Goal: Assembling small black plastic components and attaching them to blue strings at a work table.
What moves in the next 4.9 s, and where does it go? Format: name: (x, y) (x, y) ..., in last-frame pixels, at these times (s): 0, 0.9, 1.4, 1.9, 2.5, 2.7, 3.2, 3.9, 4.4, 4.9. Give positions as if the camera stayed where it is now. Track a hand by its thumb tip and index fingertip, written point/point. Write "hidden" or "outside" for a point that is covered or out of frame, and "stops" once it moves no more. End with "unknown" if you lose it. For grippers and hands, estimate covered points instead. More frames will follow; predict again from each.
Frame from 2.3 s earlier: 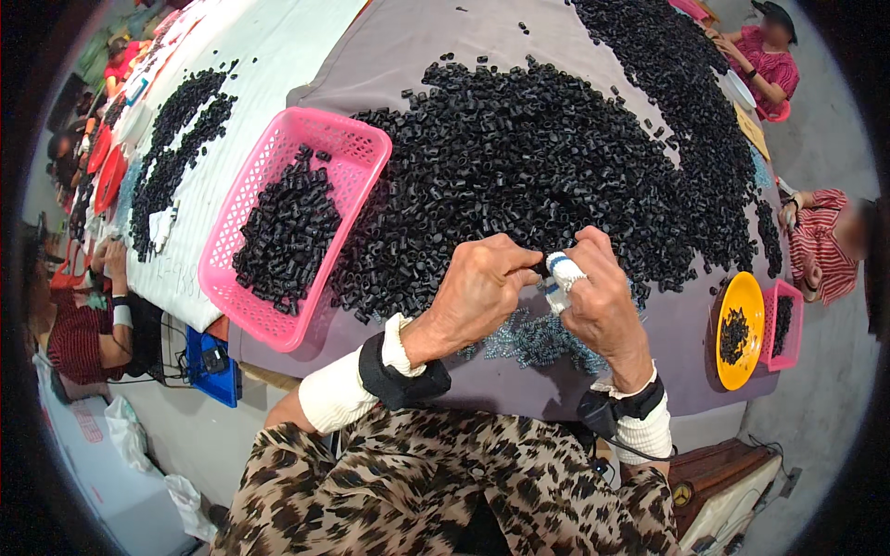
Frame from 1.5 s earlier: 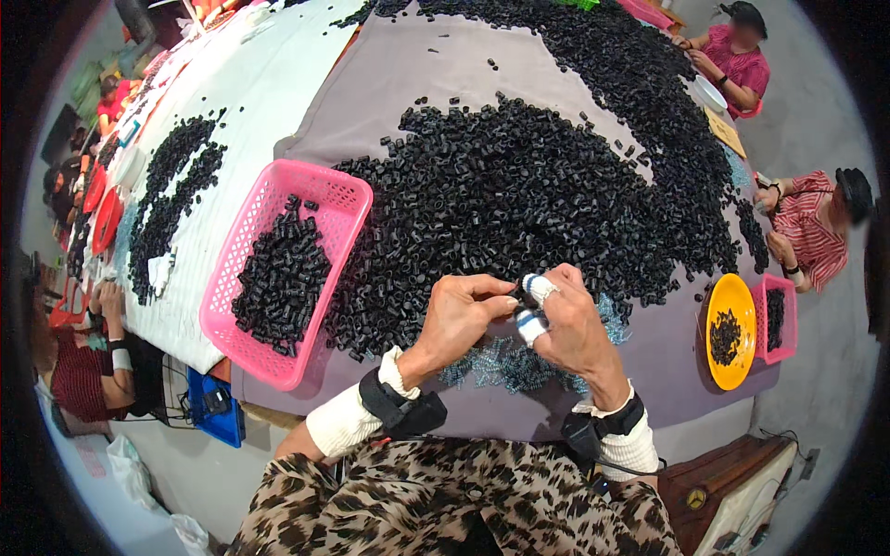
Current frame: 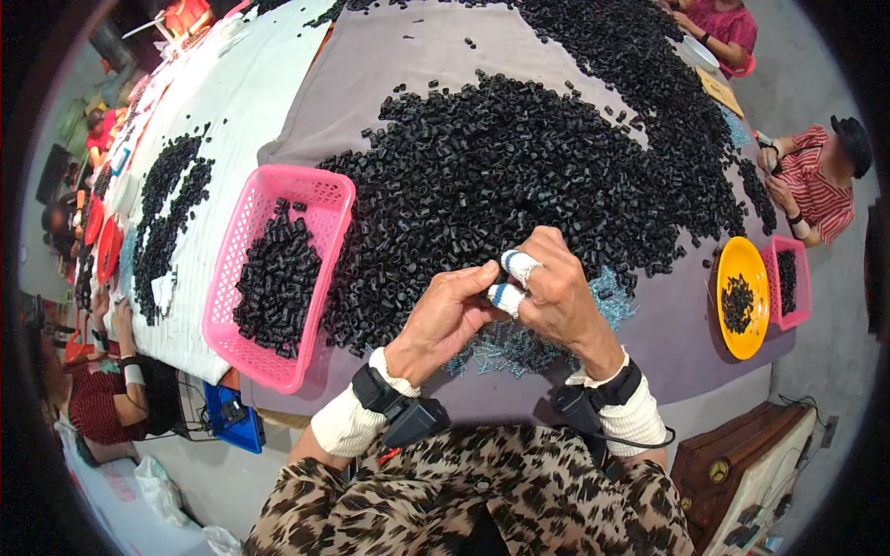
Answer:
small black plastic component: (499, 275) (496, 273) (470, 263) hidden hidden hidden hidden hidden hidden hidden
small black plastic component: hidden hidden hidden hidden hidden (484, 269) (458, 277) (482, 286) (476, 272) (482, 270)
left hand: (486, 261)/(509, 274) (478, 267)/(500, 271) (447, 250)/(471, 256) (337, 256)/(367, 246) (465, 272)/(476, 272) (463, 263)/(477, 263) (453, 282)/(463, 271) (472, 298)/(476, 279) (467, 287)/(470, 270) (471, 284)/(471, 266)
right hand: (508, 288)/(514, 274) (505, 290)/(515, 277) (504, 267)/(513, 250) (526, 289)/(519, 284) (505, 293)/(514, 288) (498, 279)/(498, 268) (504, 297)/(508, 295) (505, 293)/(507, 285) (483, 267)/(488, 264) (489, 269)/(497, 263)

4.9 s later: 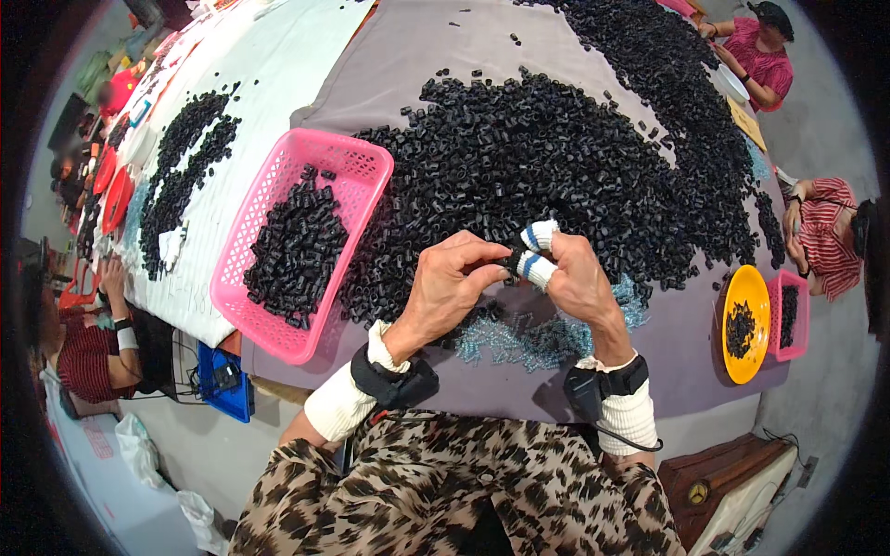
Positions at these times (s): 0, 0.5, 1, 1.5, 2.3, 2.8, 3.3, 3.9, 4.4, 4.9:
small black plastic component: (512, 260) (504, 262) (504, 263) (509, 264) (515, 263) (517, 265) (519, 267) (518, 271) (516, 270) (468, 244)
left hand: (499, 273)/(501, 255) (493, 274)/(494, 255) (494, 274)/(496, 254) (499, 273)/(505, 255) (504, 272)/(510, 256) (505, 273)/(512, 259) (506, 277)/(513, 260) (507, 283)/(515, 263) (506, 281)/(515, 264) (464, 253)/(469, 238)
right hand: (519, 260)/(526, 256) (517, 260)/(521, 260) (516, 261)/(523, 263) (516, 265)/(520, 246) (529, 278)/(519, 252) (524, 277)/(527, 256) (528, 274)/(532, 257) (529, 278)/(531, 258) (531, 279)/(533, 265) (510, 287)/(508, 273)

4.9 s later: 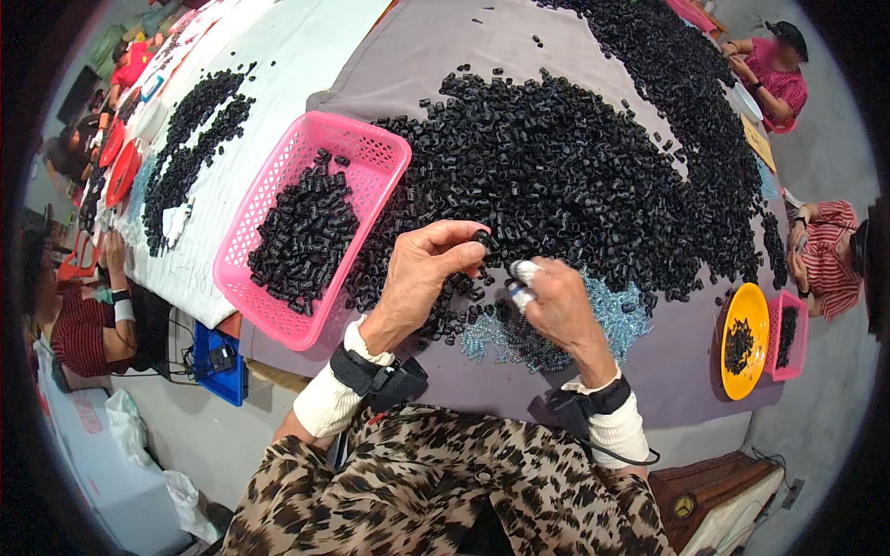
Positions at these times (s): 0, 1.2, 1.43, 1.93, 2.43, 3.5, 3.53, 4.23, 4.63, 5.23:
small black plastic component: (483, 240) (530, 254) (544, 247) (580, 250) (581, 251) (570, 255) (569, 255) (566, 248) (565, 248) (554, 260)
left hand: (478, 249)/(483, 234) (525, 259)/(532, 247) (544, 253)/(550, 240) (571, 260)/(577, 238) (567, 264)/(577, 238) (557, 265)/(568, 238) (556, 264)/(568, 237) (557, 254)/(563, 238) (551, 236)/(566, 247) (543, 240)/(563, 254)
right hand: (520, 287)/(519, 272) (555, 282)/(554, 266) (575, 280)/(567, 260) (601, 273)/(613, 248) (597, 275)/(607, 258) (581, 284)/(588, 261) (582, 284)/(587, 261) (578, 276)/(583, 263) (565, 262)/(580, 245) (557, 273)/(572, 267)

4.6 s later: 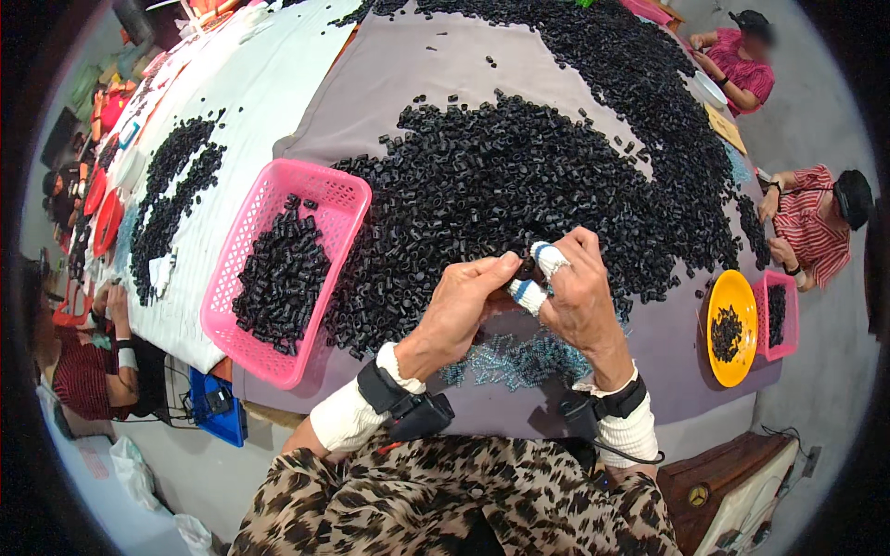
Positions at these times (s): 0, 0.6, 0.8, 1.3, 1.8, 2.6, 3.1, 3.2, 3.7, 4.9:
small black plastic component: hidden hidden hidden hidden hidden (464, 281) (493, 296) (496, 298) (496, 294) (501, 288)
left hand: (510, 259)/(528, 267) (502, 264)/(524, 274) (497, 261)/(520, 275) (282, 256)/(315, 244) (464, 283)/(473, 284) (454, 282)/(467, 272) (484, 298)/(493, 286) (486, 300)/(495, 286) (489, 299)/(496, 285) (488, 293)/(498, 278)
right hand: (527, 282)/(539, 264) (520, 294)/(533, 286) (517, 284)/(526, 277) (499, 305)/(504, 304) (500, 314)/(502, 312) (510, 307)/(514, 306) (511, 301)/(517, 295) (514, 298)/(521, 292) (519, 303)/(517, 291) (507, 288)/(510, 277)

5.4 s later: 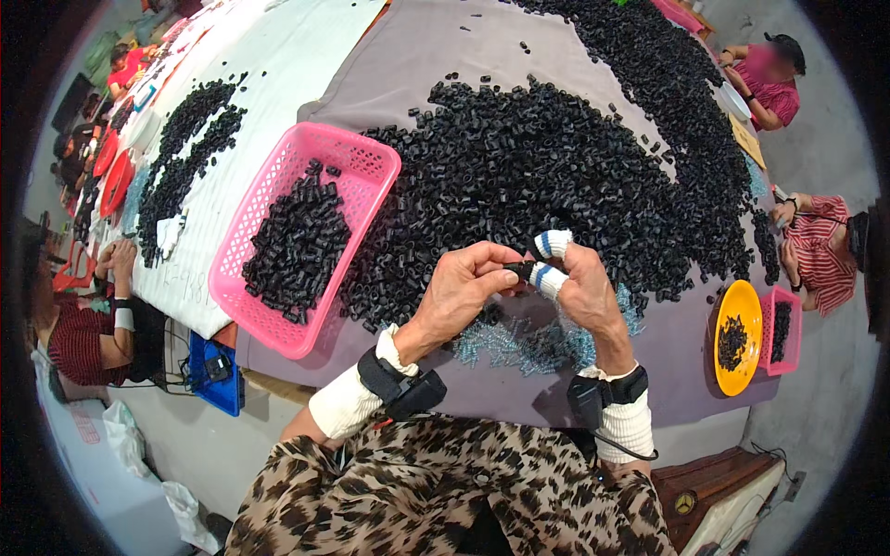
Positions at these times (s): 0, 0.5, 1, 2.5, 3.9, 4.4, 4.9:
small black plastic component: (519, 270) (519, 268) (492, 259) (563, 238) (570, 246) (571, 255) (570, 262)
left hand: (512, 275)/(520, 262) (515, 271)/(522, 259) (489, 264)/(493, 253) (563, 248)/(567, 226) (557, 259)/(564, 233) (553, 264)/(566, 238) (553, 272)/(564, 246)
right hand: (529, 269)/(530, 265) (535, 269)/(535, 257) (528, 297)/(530, 291) (593, 263)/(596, 234) (585, 263)/(586, 239) (582, 263)/(589, 241) (582, 288)/(586, 260)

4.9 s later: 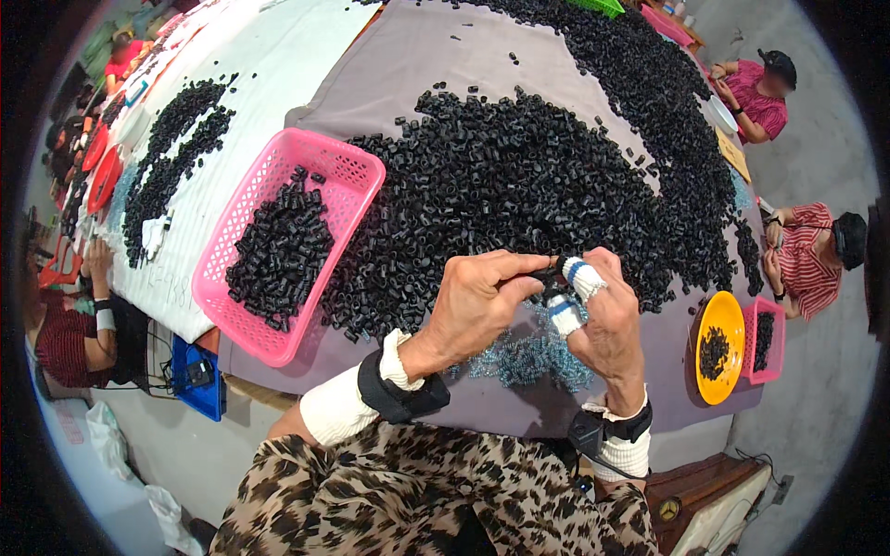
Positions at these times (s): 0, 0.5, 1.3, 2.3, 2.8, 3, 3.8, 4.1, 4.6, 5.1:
right hand: (562, 301)/(566, 274) (564, 301)/(564, 274) (566, 291)/(569, 276) (564, 301)/(576, 286) (563, 306)/(570, 286) (563, 307)/(571, 283) (559, 301)/(568, 277) (560, 300)/(568, 275) (557, 308)/(569, 294) (559, 300)/(564, 277)

